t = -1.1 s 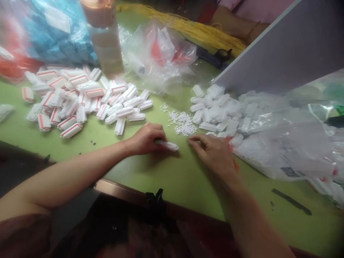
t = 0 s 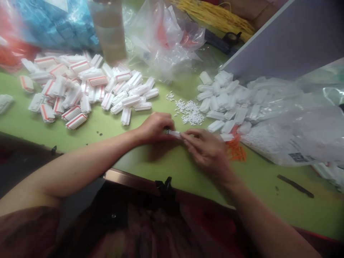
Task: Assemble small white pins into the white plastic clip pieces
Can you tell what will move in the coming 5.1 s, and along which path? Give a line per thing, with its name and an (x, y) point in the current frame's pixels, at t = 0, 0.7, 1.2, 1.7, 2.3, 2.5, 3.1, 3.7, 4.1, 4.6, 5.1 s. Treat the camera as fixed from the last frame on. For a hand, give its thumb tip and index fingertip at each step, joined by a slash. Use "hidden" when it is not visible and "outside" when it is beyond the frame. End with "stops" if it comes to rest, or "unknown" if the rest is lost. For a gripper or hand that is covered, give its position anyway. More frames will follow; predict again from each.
left hand: (179, 138)/(172, 133) (178, 139)/(172, 133) (179, 139)/(172, 133) (180, 138)/(172, 133) (180, 138)/(172, 133) (178, 138)/(172, 133) (177, 138)/(174, 133) (178, 137)/(174, 133) (178, 137)/(174, 133) (179, 137)/(177, 123) (176, 136)/(177, 124)
right hand: (187, 142)/(180, 135) (193, 127)/(190, 129) (189, 123)/(189, 126) (184, 132)/(183, 134) (181, 140)/(179, 136) (192, 138)/(186, 134) (204, 123)/(203, 125) (195, 135)/(193, 133) (194, 132)/(193, 135) (177, 130)/(176, 132) (177, 139)/(172, 133)

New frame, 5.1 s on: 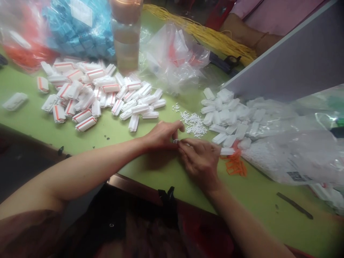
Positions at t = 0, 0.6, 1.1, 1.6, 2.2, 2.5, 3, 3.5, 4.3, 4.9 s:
white plastic clip piece: (176, 142) (183, 144) (182, 144) (177, 142) (180, 143) (178, 142) (177, 141) (177, 141) (184, 144) (179, 143)
left hand: (179, 146)/(181, 134) (181, 148)/(176, 141) stops
right hand: (181, 149)/(176, 143) (189, 133)/(190, 135) (187, 141)/(186, 143) (182, 141)/(180, 142) (186, 143)/(181, 138) (183, 144)/(182, 143) (182, 142)/(183, 144) (181, 147)/(178, 145) (195, 133)/(194, 134) (185, 141)/(185, 143)

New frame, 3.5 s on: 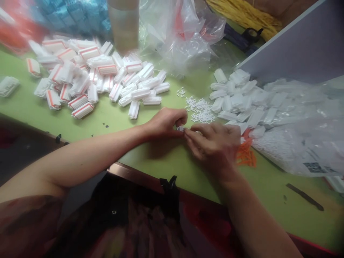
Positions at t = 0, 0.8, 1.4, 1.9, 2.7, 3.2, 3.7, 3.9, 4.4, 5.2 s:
white plastic clip piece: (181, 129) (189, 132) (183, 130) (183, 130) (188, 131) stops
right hand: (186, 134)/(183, 133) (202, 120)/(201, 122) (190, 129)/(191, 131) (189, 128)/(188, 130) (205, 125)/(198, 122) (197, 122)/(195, 126) (206, 127)/(204, 130) (205, 131)/(203, 134) (197, 135)/(195, 134) (207, 128)/(206, 130)

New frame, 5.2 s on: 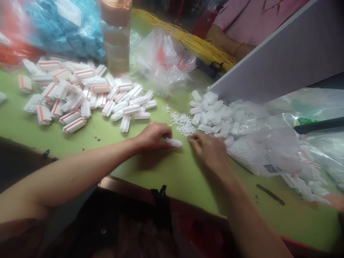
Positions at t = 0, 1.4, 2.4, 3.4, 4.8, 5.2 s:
white plastic clip piece: hidden hidden hidden hidden (201, 126) (182, 143)
left hand: (172, 146)/(167, 140) (174, 145)/(167, 140) (172, 146)/(168, 140) (172, 143)/(170, 140) (172, 121)/(172, 114) (182, 150)/(187, 133)
right hand: (190, 139)/(190, 141) (183, 143)/(181, 141) (187, 148)/(181, 140) (182, 148)/(176, 140) (202, 128)/(200, 125) (184, 138)/(175, 136)

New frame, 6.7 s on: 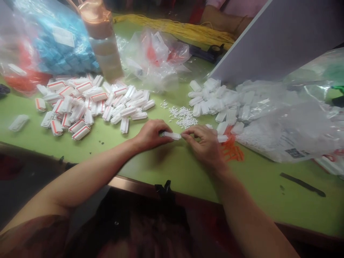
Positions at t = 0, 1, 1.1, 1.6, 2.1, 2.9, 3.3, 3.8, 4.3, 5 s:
right hand: (183, 133)/(182, 136) (186, 132)/(183, 130) (185, 128)/(184, 128) (179, 134)/(179, 135) (178, 134)/(178, 135) (181, 126)/(184, 129) (183, 126)/(184, 129) (177, 133)/(177, 136) (177, 138)/(176, 138) (179, 135)/(180, 136)

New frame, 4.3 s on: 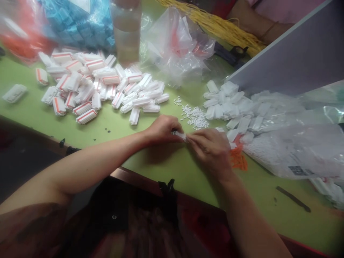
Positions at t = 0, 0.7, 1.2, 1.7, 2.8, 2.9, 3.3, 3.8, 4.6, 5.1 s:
right hand: (188, 138)/(185, 137) (192, 134)/(191, 135) (187, 138)/(187, 139) (199, 130)/(198, 130) (190, 134)/(187, 136) (190, 134)/(187, 136) (187, 139)/(185, 137) (199, 131)/(198, 131) (187, 132)/(186, 136) (191, 132)/(188, 132)

